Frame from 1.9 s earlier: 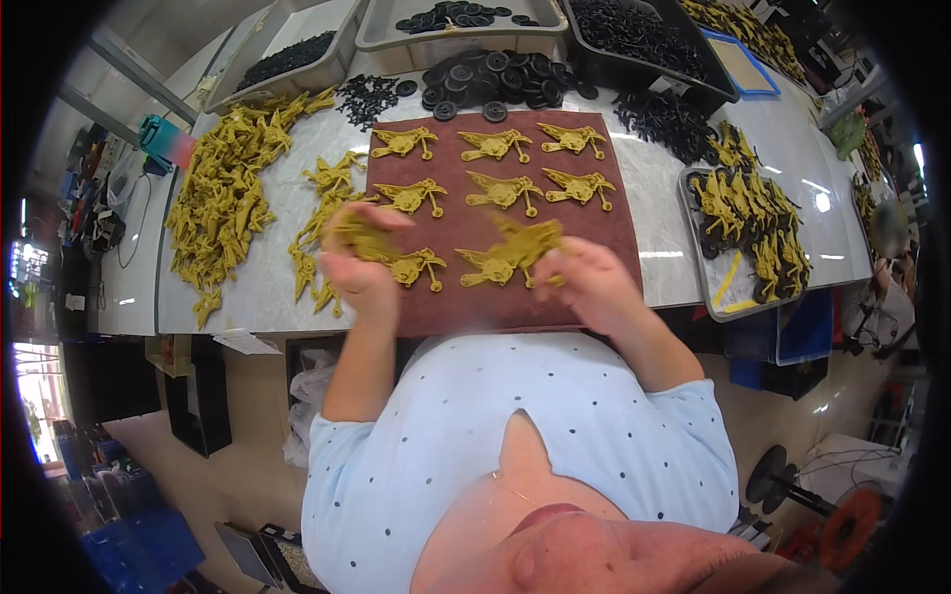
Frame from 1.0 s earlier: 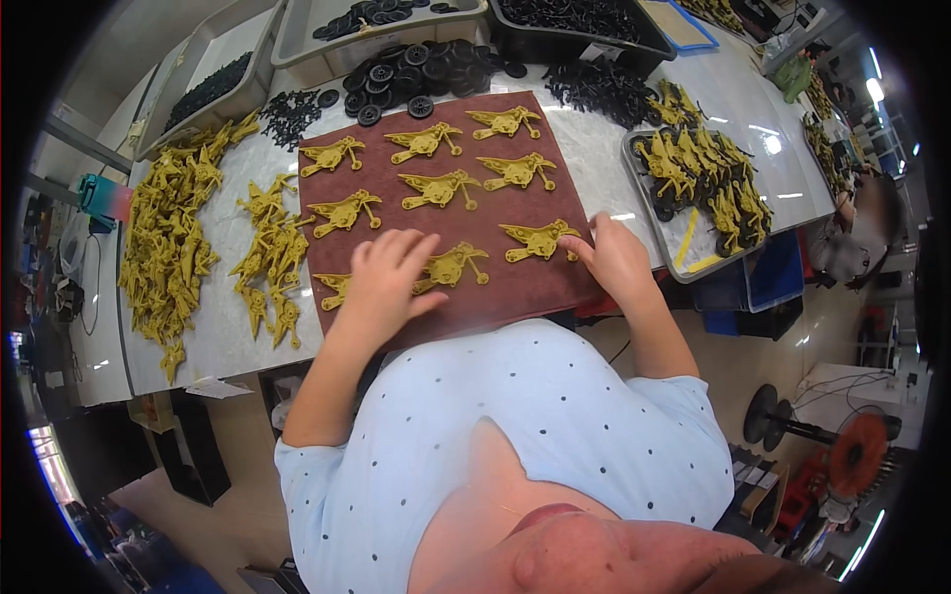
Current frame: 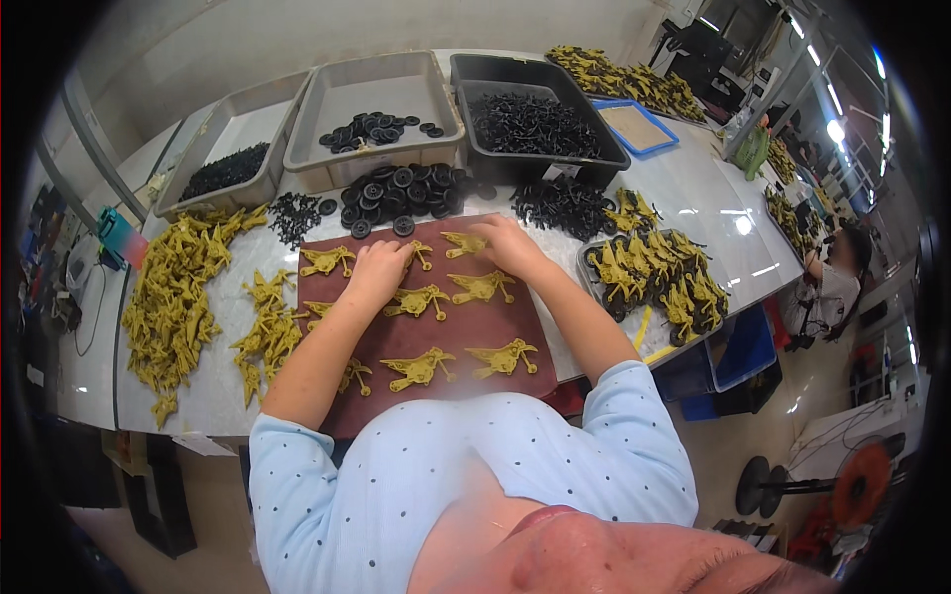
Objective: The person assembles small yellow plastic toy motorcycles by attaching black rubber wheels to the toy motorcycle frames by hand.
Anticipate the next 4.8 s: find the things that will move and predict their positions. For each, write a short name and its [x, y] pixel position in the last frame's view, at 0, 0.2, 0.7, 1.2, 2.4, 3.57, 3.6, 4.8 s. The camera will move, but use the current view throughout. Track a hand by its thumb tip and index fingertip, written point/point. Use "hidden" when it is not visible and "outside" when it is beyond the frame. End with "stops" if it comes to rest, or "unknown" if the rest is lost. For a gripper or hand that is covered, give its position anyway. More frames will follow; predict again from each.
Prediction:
small black toy handlebar: hidden hidden hidden [521, 199] [477, 205] [478, 226] stops
left hand: [401, 266]/[410, 250] [400, 268]/[410, 249] [414, 261]/[425, 241] [490, 280]/[478, 247] [487, 282]/[481, 249] [485, 281]/[480, 249] [485, 281]/[480, 249] [424, 295]/[404, 258]
right hand: [481, 251]/[472, 231] [479, 256]/[471, 233] [528, 208]/[537, 209] [522, 199]/[529, 199] [484, 210]/[476, 207] [495, 225]/[481, 228] [494, 225]/[482, 228] [495, 193]/[490, 183]

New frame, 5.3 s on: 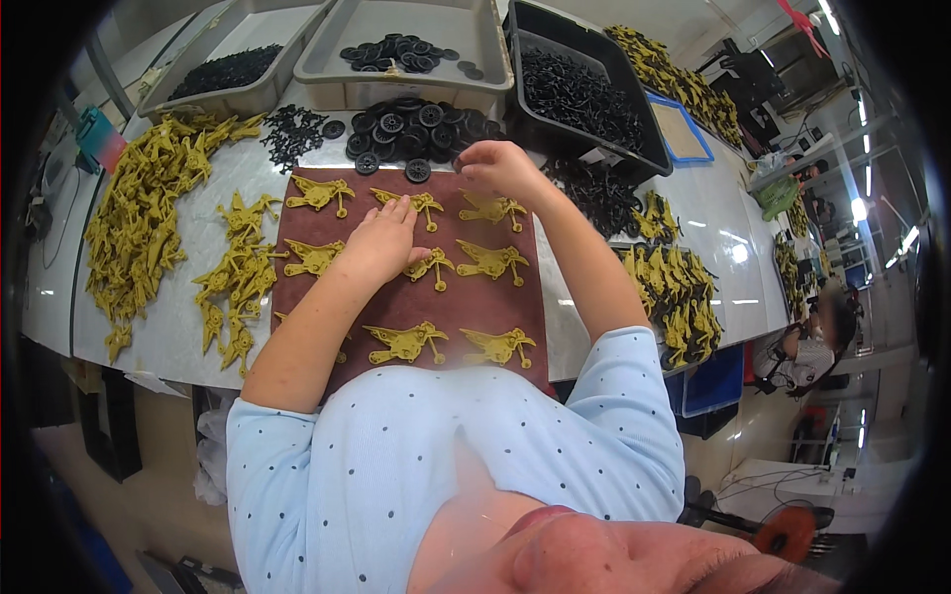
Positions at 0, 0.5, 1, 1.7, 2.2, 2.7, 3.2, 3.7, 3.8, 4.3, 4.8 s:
small black toy handlebar: [456, 163] [415, 188] [410, 188] [421, 188] stops
small black toy handlebar: hidden hidden hidden [545, 188] [552, 187] [427, 156] [328, 179] [336, 173] stops
left hand: [422, 253]/[410, 206] [425, 254]/[410, 207] [426, 251]/[409, 207] [426, 249]/[410, 206] [357, 238]/[333, 198] [368, 196]/[347, 174] [341, 184]/[324, 170] [371, 236]/[341, 196] stops
right hand: [465, 171]/[459, 162] [436, 185]/[419, 181] [430, 186]/[416, 185] [542, 187]/[555, 185] [555, 182]/[558, 177] [446, 164]/[439, 155] [357, 182]/[356, 171] [354, 168]/[356, 163] [349, 175]/[354, 170] [353, 176]/[358, 173] [372, 148]/[369, 137]

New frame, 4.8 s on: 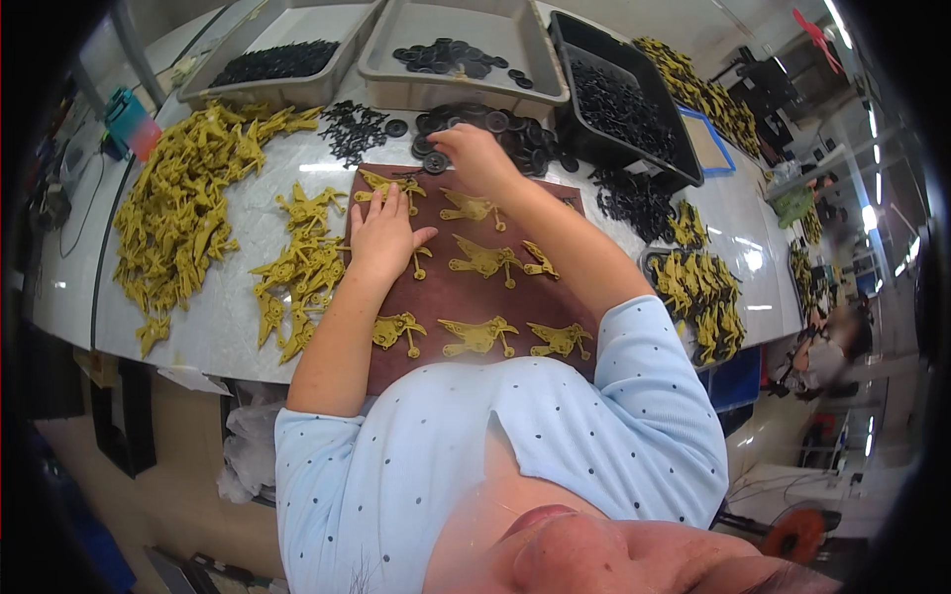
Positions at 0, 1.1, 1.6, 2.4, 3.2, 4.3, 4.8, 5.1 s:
small black toy handlebar: hidden [603, 195] [419, 216] [395, 229] [405, 231] stops
small black toy handlebar: hidden hidden hidden hidden [605, 213] [502, 235] [497, 236] [492, 239]
left hand: [433, 233]/[400, 193] [405, 265]/[379, 231] [433, 301]/[401, 250] [434, 299]/[403, 249] [467, 304]/[444, 249] unknown
right hand: [436, 149]/[431, 138] [601, 195]/[603, 187] [430, 217]/[422, 206] [414, 232]/[405, 228] [603, 210]/[610, 204] [509, 238]/[501, 233] [502, 244]/[504, 237] [554, 212]/[540, 199]

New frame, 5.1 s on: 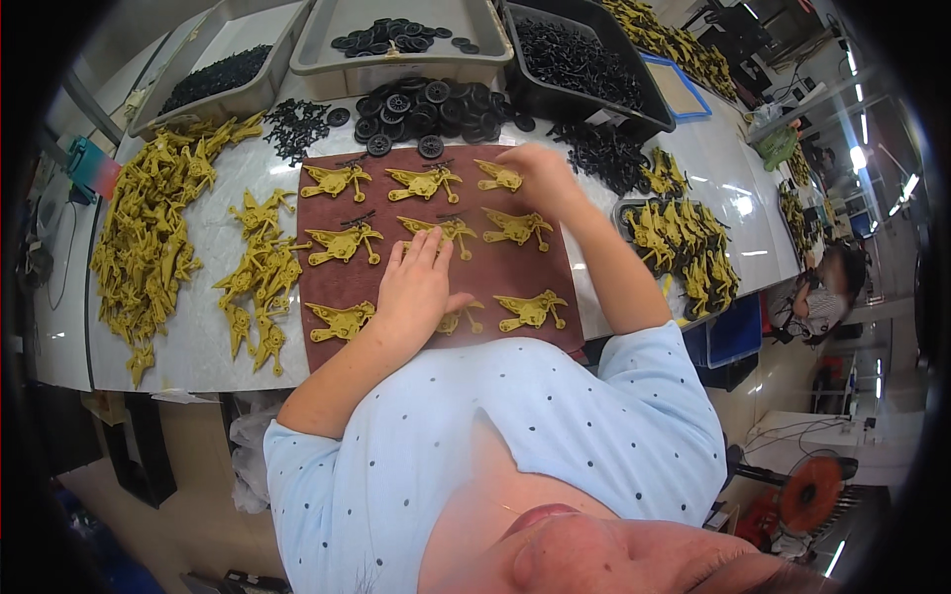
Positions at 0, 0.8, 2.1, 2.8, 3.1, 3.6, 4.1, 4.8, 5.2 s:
small black toy handlebar: [556, 191] [534, 207] stops
small black toy handlebar: hidden hidden [580, 164] [571, 237] [551, 285] [545, 291] stops
left hand: [468, 298]/[448, 243] [517, 279]/[518, 226] [517, 278]/[517, 226] [524, 352]/[531, 325] [515, 347]/[531, 326] stops
right hand: [518, 176]/[501, 165] [543, 208]/[538, 201] [579, 161]/[582, 159] [571, 239]/[559, 227] [562, 285]/[550, 281] [546, 293]/[544, 285] [547, 295]/[542, 285] [552, 286]/[544, 285] [546, 299]/[544, 291]

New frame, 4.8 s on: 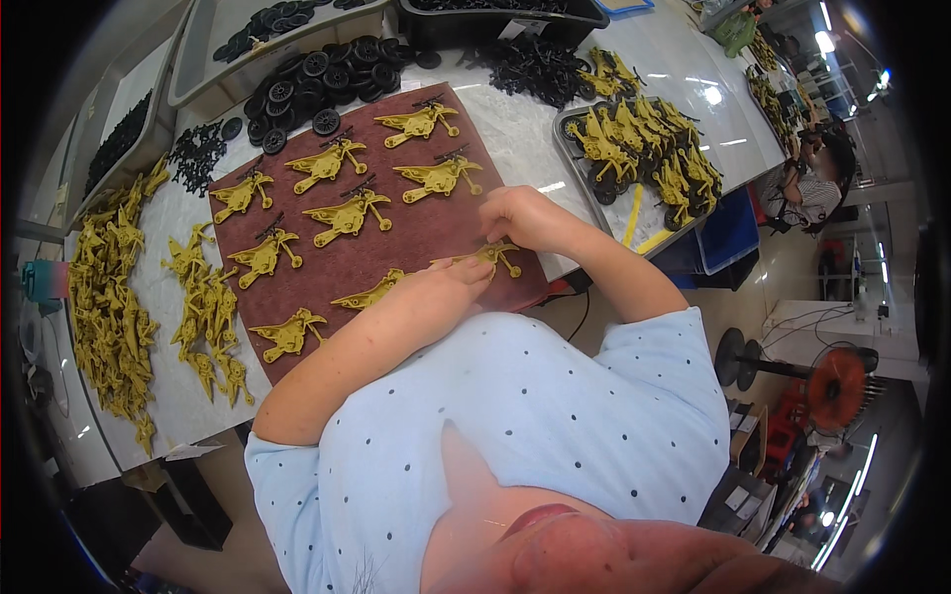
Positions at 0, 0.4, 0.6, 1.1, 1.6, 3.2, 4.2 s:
left hand: [473, 309]/[485, 281] [473, 308]/[484, 280] [474, 307]/[487, 280] [467, 307]/[478, 282] [467, 294]/[476, 262] [400, 267]/[400, 250] [406, 329]/[395, 304]
right hand: [500, 228]/[490, 230] [495, 245]/[492, 236] [487, 249]/[491, 235] [476, 254]/[480, 240] [540, 109]/[523, 97] [506, 37]/[506, 33] [411, 227]/[410, 220]

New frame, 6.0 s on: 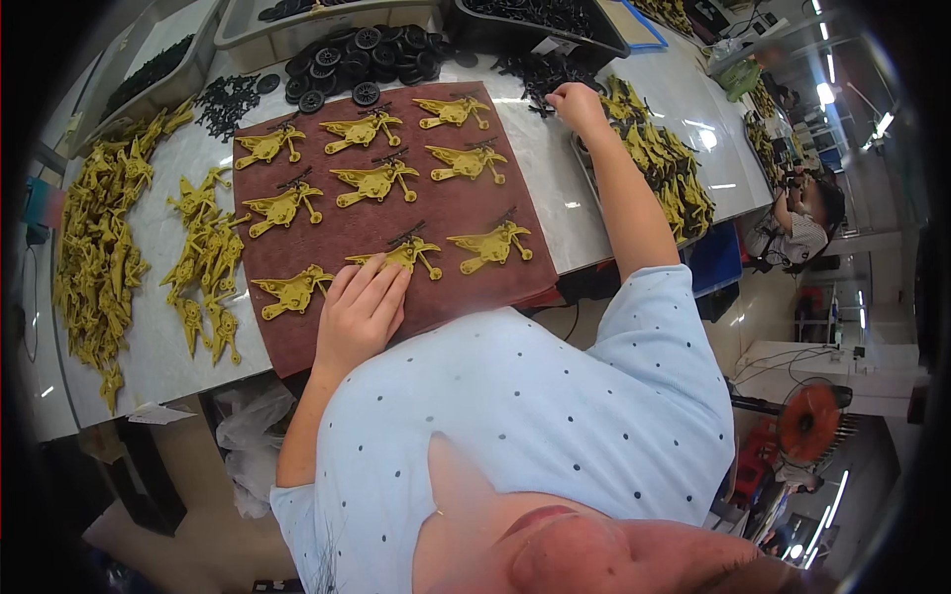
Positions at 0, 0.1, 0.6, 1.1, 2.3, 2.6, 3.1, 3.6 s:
small black toy handlebar: [545, 105] [534, 108] [435, 123] [310, 266] stops
left hand: [395, 298]/[403, 274] [382, 299]/[389, 275] [324, 311]/[303, 286] [325, 306]/[310, 290] [322, 307]/[309, 291] [252, 275]/[233, 249] [229, 254]/[214, 233] [232, 240]/[221, 219]
right hand: [542, 101]/[548, 97] [532, 104]/[542, 101] [441, 123]/[436, 114] [317, 260]/[317, 251] [324, 241]/[313, 233] [417, 178]/[399, 171] [484, 180]/[469, 169] [477, 201]/[462, 196]

